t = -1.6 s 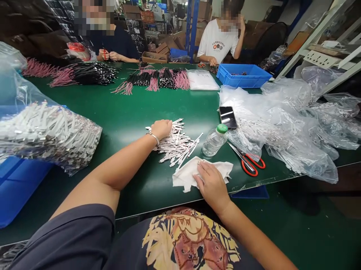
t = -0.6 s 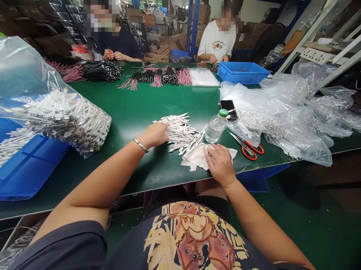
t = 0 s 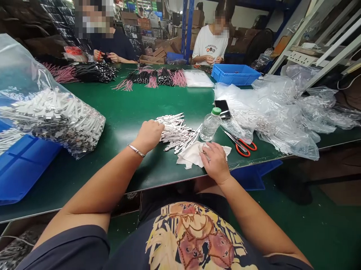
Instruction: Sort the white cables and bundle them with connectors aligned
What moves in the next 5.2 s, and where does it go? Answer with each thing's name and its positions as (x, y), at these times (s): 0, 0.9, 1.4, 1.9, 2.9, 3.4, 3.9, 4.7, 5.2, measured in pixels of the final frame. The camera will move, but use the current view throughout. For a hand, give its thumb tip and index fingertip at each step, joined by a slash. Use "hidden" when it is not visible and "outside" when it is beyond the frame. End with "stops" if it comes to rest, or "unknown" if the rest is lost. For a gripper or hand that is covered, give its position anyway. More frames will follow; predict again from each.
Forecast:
bunch of white cables: (162, 129) (154, 142) (144, 145) (145, 156) (164, 145) (164, 144) (163, 145) (162, 148) (161, 144)
left hand: (157, 132)/(161, 133) (158, 144)/(153, 156) (134, 142)/(146, 137) (91, 153)/(110, 139) (163, 134)/(164, 133) (160, 132)/(161, 134) (159, 132)/(156, 135) (157, 128)/(160, 129) (143, 120)/(155, 122)
right hand: (202, 154)/(202, 148) (149, 141)/(148, 141) (125, 144)/(132, 148) (133, 160)/(139, 166) (159, 149)/(158, 158) (160, 147)/(159, 156) (160, 150)/(159, 159) stops

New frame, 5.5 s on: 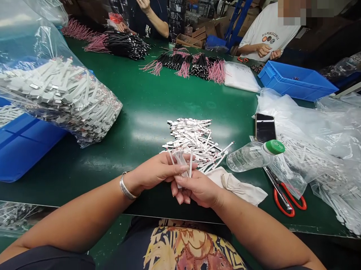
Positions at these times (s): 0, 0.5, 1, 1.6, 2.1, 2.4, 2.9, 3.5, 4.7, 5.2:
bunch of white cables: (182, 164) (183, 161) (186, 160) (185, 161) (172, 158) (168, 156) (168, 157) (165, 151) (171, 160) (173, 159)
left hand: (188, 169)/(195, 163) (186, 157)/(188, 162) (186, 159)/(185, 152) (187, 158)/(191, 147) (177, 145)/(182, 144) (173, 142)/(178, 140) (174, 143)/(180, 140) (168, 137)/(174, 135) (175, 144)/(182, 142) (173, 142)/(182, 140)
right hand: (175, 175)/(172, 187) (182, 161)/(174, 169) (177, 168)/(174, 171) (176, 177)/(174, 179) (177, 173)/(179, 170) (185, 163)/(187, 171) (193, 155)/(190, 165) (188, 160)/(192, 167) (186, 160)/(186, 170) (185, 162)/(185, 170)

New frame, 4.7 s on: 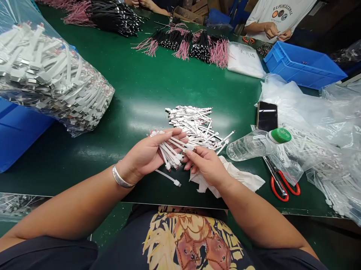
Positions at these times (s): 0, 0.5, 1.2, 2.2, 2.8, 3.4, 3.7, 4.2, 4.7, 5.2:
bunch of white cables: (169, 149) (171, 148) (171, 146) (172, 146) (172, 145) (173, 144) (174, 144) (176, 147) (186, 180) (190, 164)
left hand: (173, 133)/(181, 131) (172, 131)/(181, 129) (171, 130)/(181, 126) (173, 132)/(182, 127) (173, 131)/(183, 125) (171, 130)/(182, 125) (171, 130)/(182, 125) (174, 131)/(185, 127) (189, 180)/(215, 163) (189, 182)/(204, 146)
right hand: (185, 150)/(185, 159) (184, 151)/(184, 159) (180, 157)/(179, 163) (183, 154)/(190, 162) (180, 158)/(178, 164) (179, 161)/(179, 165) (182, 156)/(184, 165) (172, 166)/(174, 171) unknown

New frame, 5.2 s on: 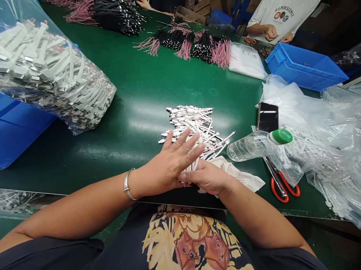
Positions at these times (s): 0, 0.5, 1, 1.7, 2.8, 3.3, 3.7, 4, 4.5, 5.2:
bunch of white cables: (191, 164) (189, 152) (188, 150) (184, 156) (183, 157) (183, 159) (183, 160) (189, 152) stops
left hand: (189, 181)/(205, 145) (190, 155)/(193, 152) (188, 148)/(188, 153) (190, 151)/(190, 158) (189, 150)/(191, 154) (190, 153)/(191, 148) (189, 152)/(194, 145) (183, 144)/(188, 130) (183, 145)/(185, 133) (187, 148)/(185, 147)
right hand: (179, 176)/(177, 176) (181, 169)/(172, 170) (182, 158)/(175, 162) (179, 166)/(173, 172) (179, 164)/(175, 171) (177, 172)/(176, 184) (176, 175)/(175, 187) (181, 163)/(176, 170) (182, 160)/(177, 165) (180, 163)/(177, 173)

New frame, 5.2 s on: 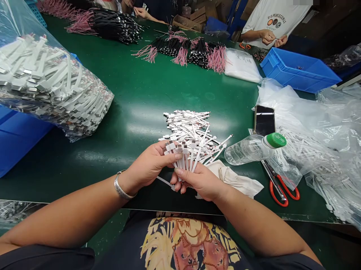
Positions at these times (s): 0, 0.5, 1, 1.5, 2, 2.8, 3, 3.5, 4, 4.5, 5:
bunch of white cables: (184, 157) (185, 156) (187, 152) (175, 168) (146, 165) (106, 160) stops
single white cable: (165, 181) (165, 181) (165, 181) (165, 181) (162, 181) (184, 147) (185, 131) (196, 146) (203, 156) (203, 166) (205, 172)
slim metal utility knife: (274, 181) (274, 181) (274, 181) (274, 181) (274, 181) (274, 181) (274, 181) (274, 181) (266, 160) (267, 186) (217, 187)
left hand: (183, 154)/(181, 152) (180, 146)/(186, 154) (170, 148)/(167, 109) (159, 170)/(158, 175) unknown
right hand: (176, 169)/(174, 179) (178, 167)/(174, 175) (181, 164)/(172, 161) (178, 182)/(177, 185) (174, 194)/(178, 189) (187, 160)/(188, 163) (193, 176)/(187, 175) (263, 183)/(254, 177) (273, 168)/(266, 165) (277, 192)/(278, 171) (216, 196)/(209, 173)

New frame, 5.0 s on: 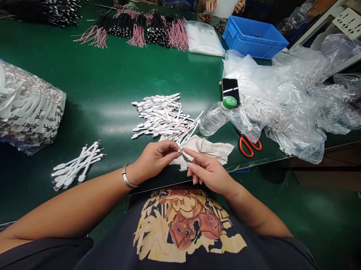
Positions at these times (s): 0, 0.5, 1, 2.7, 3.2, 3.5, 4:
single white cable: (179, 149) (179, 151) (179, 152) (164, 160) (87, 175) (91, 172) (97, 166)
slim metal utility knife: (188, 157) (187, 156) (188, 157) (230, 137) (231, 147) stops
left hand: (180, 154)/(179, 153) (180, 154)/(179, 153) (179, 154)/(179, 154) (160, 173)/(162, 176) (76, 188)/(80, 182) (122, 150)/(127, 146) (154, 104)/(159, 90)
right hand: (190, 165)/(183, 149) (188, 163)/(180, 151) (188, 163)/(179, 151) (233, 135)/(236, 130) (210, 154)/(211, 157) (191, 162)/(194, 167) (191, 159)/(195, 165)

